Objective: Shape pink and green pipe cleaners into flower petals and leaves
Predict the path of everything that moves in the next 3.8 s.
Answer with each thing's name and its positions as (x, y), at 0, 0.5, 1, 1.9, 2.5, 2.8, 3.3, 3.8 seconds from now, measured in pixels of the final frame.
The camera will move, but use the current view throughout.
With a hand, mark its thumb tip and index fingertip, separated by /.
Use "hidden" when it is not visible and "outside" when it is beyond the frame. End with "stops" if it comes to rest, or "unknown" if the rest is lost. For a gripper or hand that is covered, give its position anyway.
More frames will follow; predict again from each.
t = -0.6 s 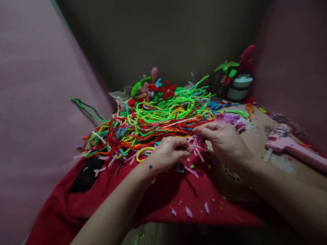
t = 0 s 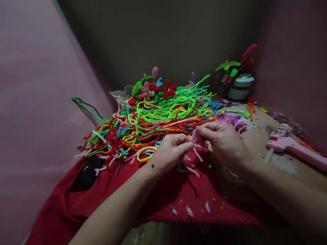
pink pipe cleaner petal: (195, 138) (191, 129) (186, 137) stops
left hand: (197, 145)/(192, 151) (194, 139)/(192, 146) (189, 137)/(186, 140) (191, 136)/(186, 141) (191, 138)/(186, 143) (191, 139)/(185, 144) (190, 139)/(184, 144) (192, 138)/(187, 142)
right hand: (195, 128)/(199, 137) (190, 133)/(189, 146) (185, 141)/(190, 154) (188, 141)/(192, 157) (191, 142)/(192, 149) (188, 143)/(189, 147) (183, 147)/(193, 153) (185, 148)/(192, 156)

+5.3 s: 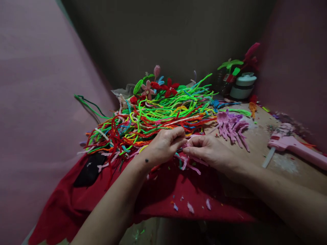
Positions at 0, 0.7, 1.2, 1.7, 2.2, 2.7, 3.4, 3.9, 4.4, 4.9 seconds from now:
pink pipe cleaner petal: (186, 143) (192, 130) (194, 130) (202, 121) (201, 124) (196, 125) (196, 127) (191, 131) (188, 132) (187, 133)
left hand: (186, 141)/(183, 146) (195, 142)/(190, 146) (187, 141)/(187, 143) (201, 135)/(199, 140) (205, 149)/(199, 153) (190, 131)/(188, 137) (190, 131)/(182, 141) (192, 135)/(191, 135) (194, 135)/(191, 138) (194, 135)/(191, 139)
right hand: (184, 151)/(191, 157) (189, 137)/(195, 145) (191, 136)/(198, 142) (197, 124)/(199, 131) (197, 128)/(201, 136) (193, 130)/(195, 138) (191, 132)/(195, 140) (188, 140)/(191, 145) (188, 141)/(194, 149) (188, 140)/(191, 148)

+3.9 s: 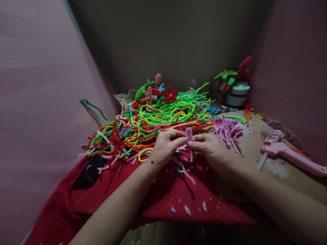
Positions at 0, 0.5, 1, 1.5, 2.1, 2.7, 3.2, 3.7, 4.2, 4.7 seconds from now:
pink pipe cleaner petal: (189, 135) (186, 136) (185, 137) (185, 139) (186, 140) (186, 144) (183, 140) (183, 140) (183, 141) (185, 145)
left hand: (190, 139)/(189, 139) (191, 139)/(188, 142) (191, 139)/(188, 143) (187, 142)/(187, 138) (190, 143)/(184, 136) (186, 138)/(188, 141) (185, 133)/(185, 137) (187, 142)/(188, 143) (186, 145)/(186, 148) (185, 148)/(184, 152)

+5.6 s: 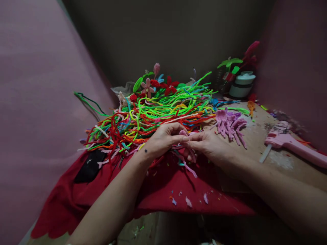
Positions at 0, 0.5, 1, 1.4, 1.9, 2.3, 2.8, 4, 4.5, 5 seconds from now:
pink pipe cleaner petal: (184, 135) (184, 136) (186, 136) (187, 137) (193, 129) (187, 132) (190, 136) (192, 132) (197, 131) (199, 128)
left hand: (190, 140)/(188, 139) (190, 140)/(187, 143) (192, 138)/(187, 140) (185, 126)/(185, 134) (187, 136)/(184, 141) (192, 133)/(188, 140) (192, 136)/(190, 139) (191, 135)/(186, 140) (193, 139)/(191, 137) (190, 138)/(193, 140)
right hand: (184, 145)/(187, 155) (186, 150)/(186, 154) (186, 147)/(189, 153) (186, 144)/(193, 151) (189, 133)/(196, 143) (187, 142)/(194, 147) (192, 148)/(193, 150) (190, 137)/(193, 141) (190, 135)/(191, 137) (193, 136)/(195, 139)

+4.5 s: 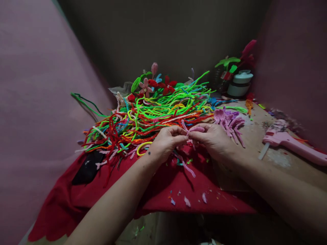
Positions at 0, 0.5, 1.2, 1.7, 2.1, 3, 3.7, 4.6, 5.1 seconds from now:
pink pipe cleaner petal: (195, 131) (197, 128) (197, 130) (195, 127) (197, 128) (198, 129) (186, 112) (240, 95) (234, 108)
left hand: (191, 139)/(189, 137) (189, 138)/(192, 139) (192, 138)/(187, 144) (183, 131)/(182, 133) (185, 127)/(193, 144) (186, 140)/(186, 141) (188, 121)/(186, 124) (238, 116)/(238, 119) (232, 121)/(227, 124)
right hand: (188, 134)/(189, 136) (191, 135)/(193, 138) (190, 134)/(190, 135) (191, 133)/(196, 135) (192, 135)/(192, 135) (191, 130)/(191, 135) (181, 158)/(189, 163) (182, 165)/(184, 166) (184, 164)/(185, 168)

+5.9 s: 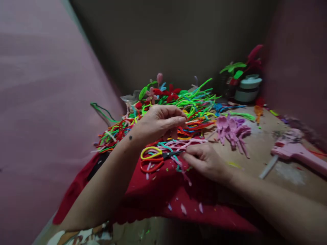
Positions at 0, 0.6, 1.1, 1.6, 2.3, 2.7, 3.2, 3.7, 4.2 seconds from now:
long pink pipe cleaner: (187, 178) (182, 181) (181, 142) (194, 123) (175, 130) (163, 126) (158, 127) (164, 123) (163, 127)
scissors with yellow and red handles: (156, 158) (157, 158) (153, 150) (153, 145) (134, 157) (134, 157) (134, 157) (134, 157) (146, 150)
left hand: (189, 121)/(190, 123) (160, 162)/(162, 155) (153, 153)/(154, 151) (154, 146)/(154, 145) (174, 125)/(177, 129) (172, 126)/(174, 132) (141, 114)/(141, 114) (144, 119)/(145, 123) (140, 156)/(143, 152)
right hand: (178, 160)/(190, 169) (180, 171)/(169, 173) (192, 131)/(188, 138) (224, 107)/(223, 112) (185, 137)/(185, 139) (180, 139)/(181, 146) (183, 138)/(184, 144) (186, 135)/(187, 138) (186, 136)/(186, 138)

